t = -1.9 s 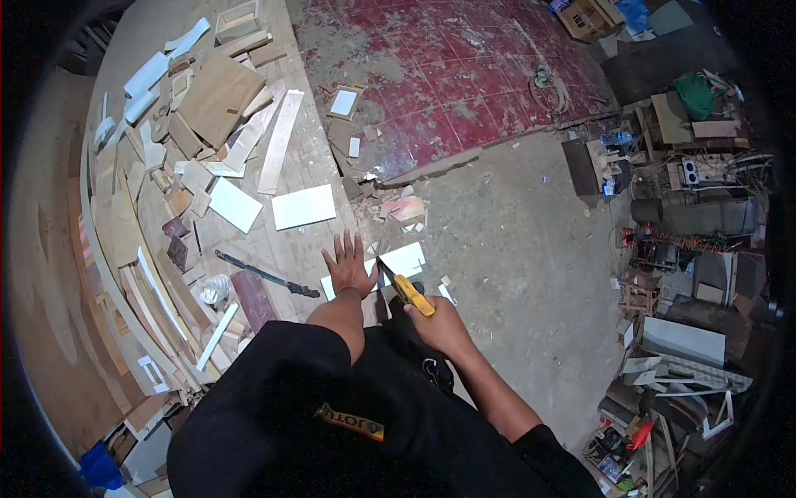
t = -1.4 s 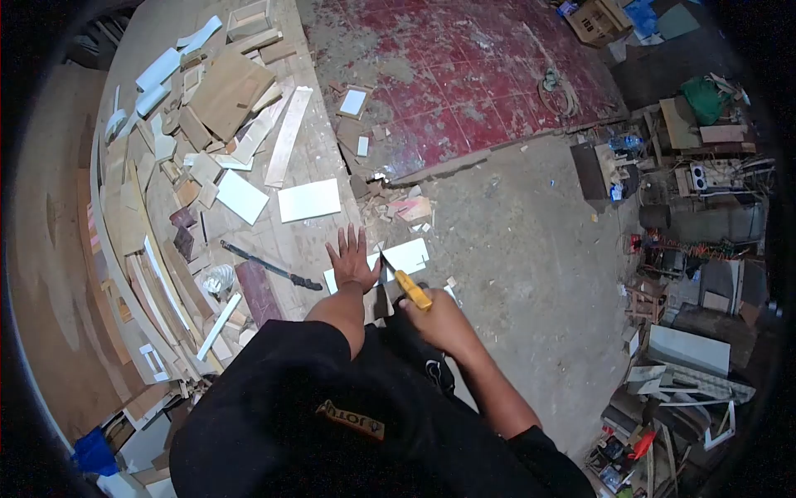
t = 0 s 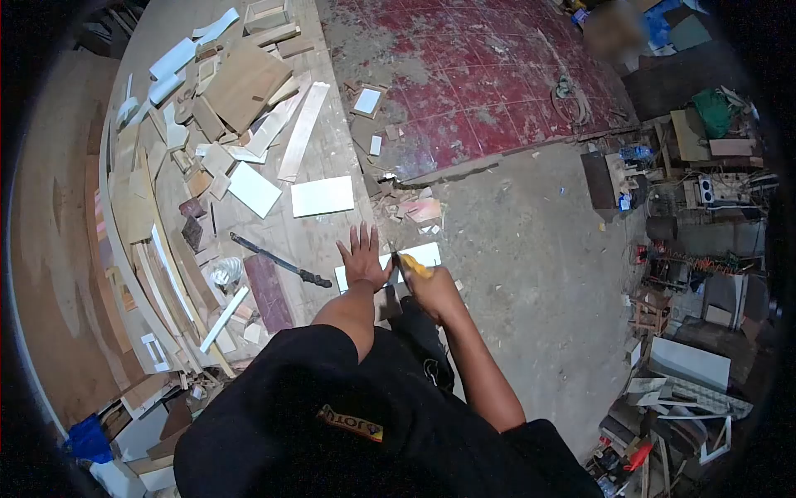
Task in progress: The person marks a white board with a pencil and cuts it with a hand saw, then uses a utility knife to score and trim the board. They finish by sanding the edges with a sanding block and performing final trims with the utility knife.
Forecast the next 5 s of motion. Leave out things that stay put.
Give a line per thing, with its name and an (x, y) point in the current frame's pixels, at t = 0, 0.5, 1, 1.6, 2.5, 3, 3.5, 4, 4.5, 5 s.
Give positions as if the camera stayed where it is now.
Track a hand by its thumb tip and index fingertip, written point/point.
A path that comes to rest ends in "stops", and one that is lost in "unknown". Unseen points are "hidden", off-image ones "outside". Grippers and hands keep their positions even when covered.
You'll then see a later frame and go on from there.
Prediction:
right hand: (409, 270)/(420, 281) (403, 285)/(418, 292) (395, 264)/(406, 274) (401, 252)/(408, 268) (393, 274)/(406, 284) (406, 281)/(413, 292) (416, 292)/(421, 298) (405, 257)/(414, 268) (405, 278)/(412, 287) (399, 273)/(407, 279)

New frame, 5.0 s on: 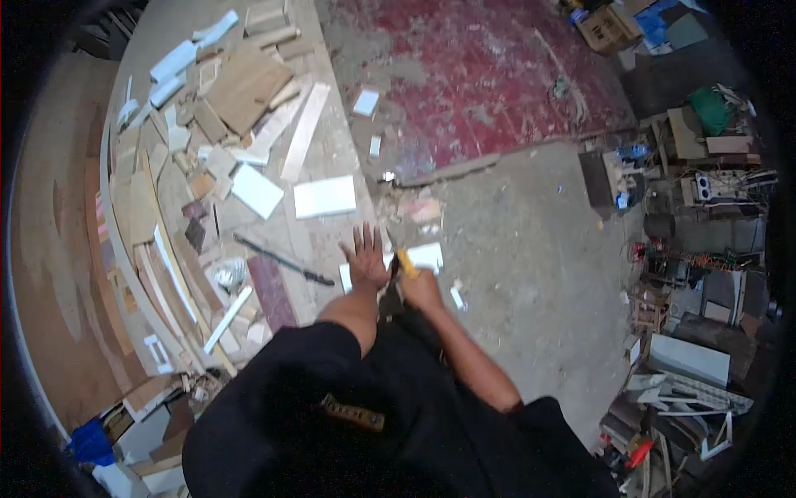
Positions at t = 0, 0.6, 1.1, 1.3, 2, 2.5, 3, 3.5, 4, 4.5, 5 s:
hand saw with yellow handle: (403, 256) (396, 243) (408, 249) (409, 254) (511, 242) (494, 287) (489, 290) (472, 290) (434, 271) (410, 258) (415, 253)
long white board with cuts: (391, 266) (388, 265) (397, 275) (395, 269) (371, 278) (379, 262) (370, 267) (366, 276) (371, 274) (376, 272) (383, 268)
left hand: (394, 260)/(375, 228) (375, 247)/(373, 224) (393, 294)/(391, 257) (392, 287)/(385, 261) (361, 296)/(361, 262) (371, 256)/(387, 245) (365, 257)/(375, 252) (358, 275)/(353, 239) unknown
right hand: (401, 271)/(409, 278) (388, 252)/(399, 255) (409, 262)/(408, 270) (411, 279)/(415, 287) (488, 283)/(485, 289) (479, 312)/(474, 321) (475, 316)/(471, 325) (468, 316)/(465, 323) (412, 305)/(423, 296) (389, 298)/(401, 284) (395, 276)/(405, 273)

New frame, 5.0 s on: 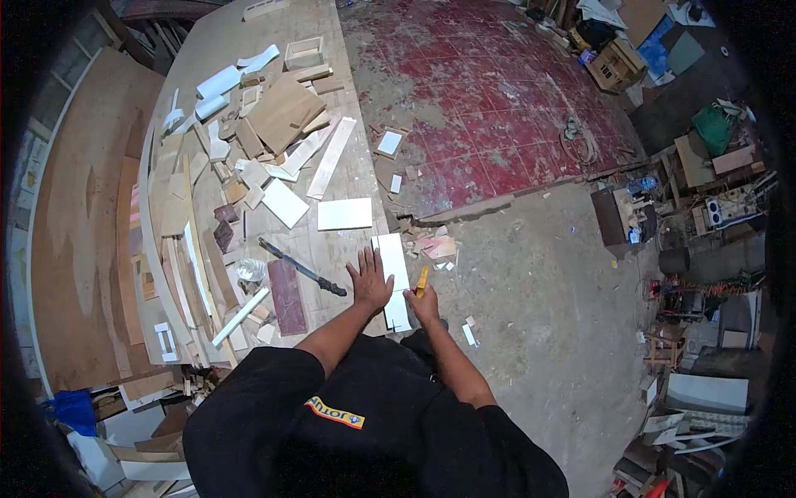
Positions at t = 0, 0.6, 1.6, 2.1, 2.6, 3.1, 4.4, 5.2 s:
hand saw with yellow handle: (424, 270) (418, 252) (418, 260) stops
maroon sanding block: (287, 296) (287, 296) (287, 296) (280, 294) (294, 294) (355, 288) (359, 282) (361, 278)
left hand: (392, 276)/(374, 250) (392, 258)/(368, 237) (314, 275)/(314, 263) (304, 297)/(271, 282) (309, 308)/(283, 282) (363, 301)/(372, 267) (386, 266)/(376, 241) (389, 263)/(379, 236)
right hand: (404, 291)/(413, 289) (399, 274)/(409, 271) stops

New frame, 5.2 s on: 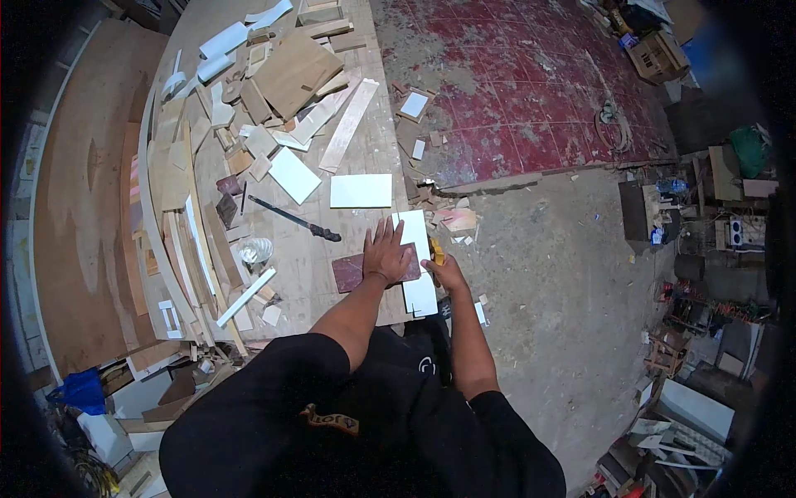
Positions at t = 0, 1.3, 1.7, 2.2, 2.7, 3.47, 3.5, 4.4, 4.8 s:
hand saw with yellow handle: (437, 245) (457, 203) (426, 251) (421, 278) (426, 286) (426, 298) (426, 298) (425, 282) (429, 298)
right hand: (420, 262)/(430, 260) (451, 238)/(453, 243) (423, 284)/(424, 289) (422, 317)/(427, 320) (425, 327)/(431, 330) (423, 338)/(432, 343) (423, 338)/(432, 343) (424, 322)/(430, 325) (430, 339)/(436, 346)

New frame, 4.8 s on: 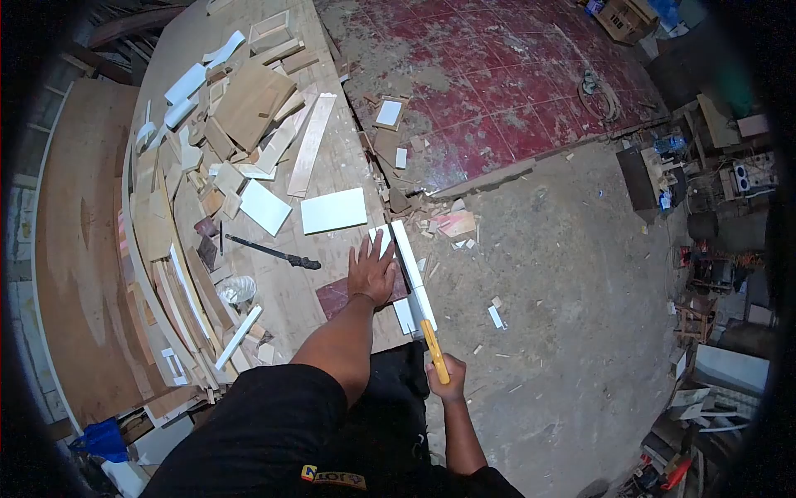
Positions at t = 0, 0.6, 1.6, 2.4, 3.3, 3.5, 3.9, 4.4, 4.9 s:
hand saw with yellow handle: (422, 316) (413, 290) (400, 262) (411, 291) (412, 290) (410, 282) (408, 274) (410, 291) (415, 298)
right hand: (429, 362)/(437, 369) (419, 330)/(423, 334) (406, 306)/(409, 304) (414, 337)/(420, 345) (418, 336)/(423, 343) (415, 326)/(420, 333) (414, 317)/(420, 324) (416, 338)/(421, 346) (420, 347)/(425, 356)

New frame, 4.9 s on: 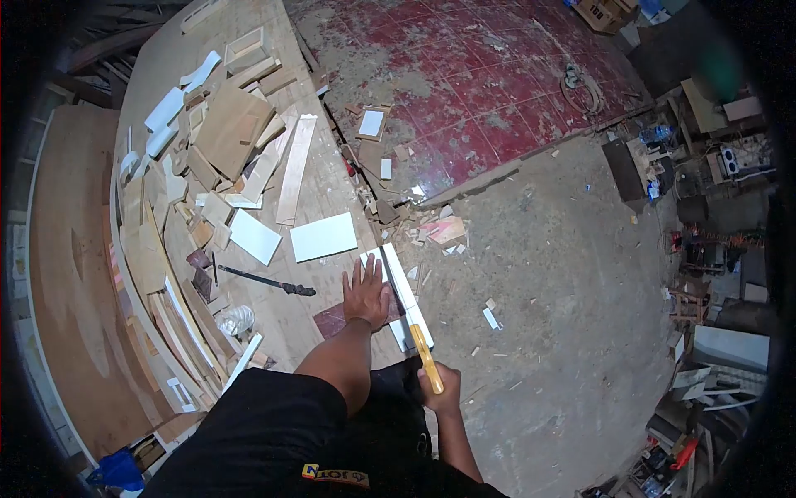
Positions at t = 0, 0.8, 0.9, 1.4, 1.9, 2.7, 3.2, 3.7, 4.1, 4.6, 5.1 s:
hand saw with yellow handle: (410, 322) (391, 284) (387, 274) (406, 309) (395, 294) (399, 306) (393, 291) (384, 276) (379, 260) (393, 276) (401, 302)
right hand: (418, 369)/(424, 376) (399, 325)/(404, 331) (395, 314)/(399, 319) (415, 356)/(419, 364) (402, 338)/(409, 344) (405, 351)/(410, 355) (399, 335)/(406, 341) (391, 322)/(399, 327) (384, 302)/(392, 304) (400, 317)/(406, 325) (406, 345)/(411, 352)

